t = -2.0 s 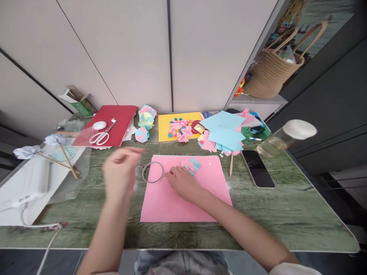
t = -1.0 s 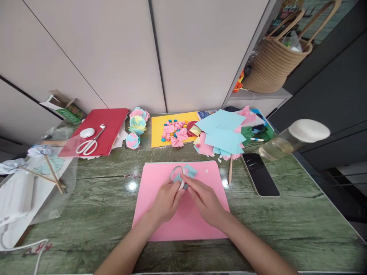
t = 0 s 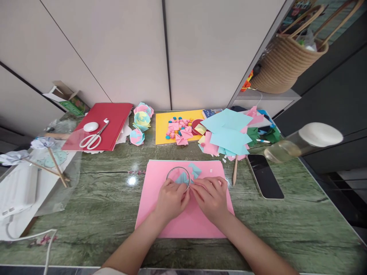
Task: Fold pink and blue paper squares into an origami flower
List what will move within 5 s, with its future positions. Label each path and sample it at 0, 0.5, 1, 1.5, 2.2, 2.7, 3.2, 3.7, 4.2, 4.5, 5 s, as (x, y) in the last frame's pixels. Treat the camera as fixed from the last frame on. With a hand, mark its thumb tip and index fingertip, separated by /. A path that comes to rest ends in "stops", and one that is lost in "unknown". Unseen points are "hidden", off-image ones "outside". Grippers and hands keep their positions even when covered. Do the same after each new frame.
thin roll of tape: (178, 179) (181, 181) (142, 166) (142, 182) stops
pink and blue folded origami piece: (189, 173) (189, 173) (189, 173) (189, 173) (189, 180) (189, 184) (193, 186) (190, 188) (188, 185) (194, 175) (191, 181)
left hand: (186, 191)/(184, 196) (189, 194)/(186, 199) (157, 170)/(155, 173) (178, 183)/(171, 165) (191, 192)/(190, 183) (193, 195)/(191, 187) (195, 202)/(196, 196) (193, 202)/(193, 198) (191, 193)/(190, 173) (193, 196)/(189, 173) (191, 194)/(192, 179)
right hand: (196, 189)/(191, 188) (197, 191)/(196, 193) (201, 179)/(206, 162) (204, 183)/(213, 166) (200, 192)/(210, 164) (202, 190)/(208, 164) (201, 193)/(211, 164) (201, 194)/(212, 170) (197, 195)/(204, 170) (200, 190)/(210, 167) (201, 194)/(210, 176)

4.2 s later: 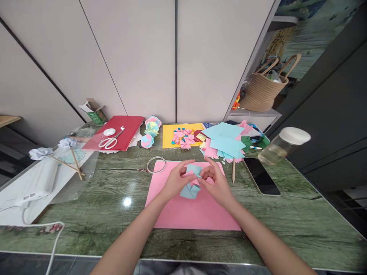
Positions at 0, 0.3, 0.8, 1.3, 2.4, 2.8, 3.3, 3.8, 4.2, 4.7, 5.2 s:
pink and blue folded origami piece: (192, 181) (197, 172) (195, 177) (195, 175) (192, 177) (190, 177) (190, 177) (189, 177) (190, 177) (193, 178) (193, 179)
left hand: (196, 176)/(194, 162) (197, 179)/(194, 162) (196, 175)/(196, 164) (196, 176)/(199, 174) (194, 175)/(195, 173) (195, 174)/(193, 175) (193, 174)/(192, 171) (192, 174)/(192, 169) (192, 174)/(192, 170) (196, 177)/(193, 166) (197, 180)/(195, 175)
right hand: (201, 178)/(206, 157) (203, 175)/(211, 156) (204, 177)/(211, 160) (203, 180)/(207, 164) (205, 178)/(198, 174) (203, 179)/(195, 175) (203, 179)/(195, 174) (203, 180)/(194, 175) (203, 180)/(194, 176) (203, 177)/(198, 175) (203, 178)/(199, 177)

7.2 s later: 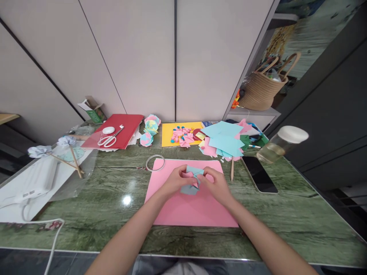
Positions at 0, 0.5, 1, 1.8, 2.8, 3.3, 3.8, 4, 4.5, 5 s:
pink and blue folded origami piece: (192, 180) (192, 182) (192, 183) (192, 183) (196, 186) (196, 184) (196, 179) (195, 179) (194, 178) (192, 178)
left hand: (197, 180)/(194, 175) (196, 182)/(197, 174) (196, 182)/(197, 173) (196, 182)/(197, 173) (198, 184)/(200, 182) (196, 178)/(198, 179) (194, 172)/(195, 177) (195, 174)/(196, 179) (193, 173)/(191, 177) (191, 171)/(191, 176)

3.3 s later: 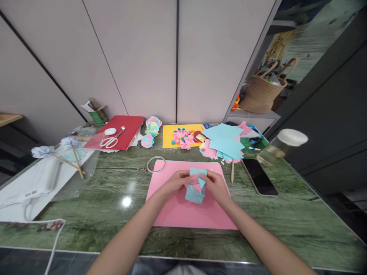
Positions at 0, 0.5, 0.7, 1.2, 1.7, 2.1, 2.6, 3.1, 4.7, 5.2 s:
pink and blue folded origami piece: (196, 186) (196, 180) (196, 180) (194, 179) (193, 179) (191, 178) stops
left hand: (197, 179)/(198, 180) (195, 174)/(195, 178) (195, 176)/(196, 180) (194, 175)/(191, 179) (191, 172)/(191, 177) (190, 171)/(185, 178) (191, 172)/(190, 171) (193, 173)/(193, 169) unknown

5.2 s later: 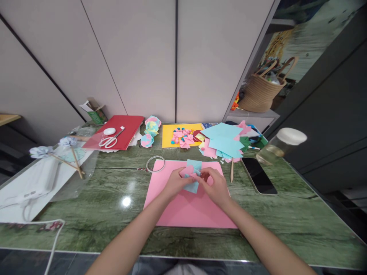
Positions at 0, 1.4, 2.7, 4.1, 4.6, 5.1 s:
left hand: (197, 178)/(196, 174) (194, 176)/(195, 175) (194, 175)/(194, 172) (196, 179)/(194, 183) stops

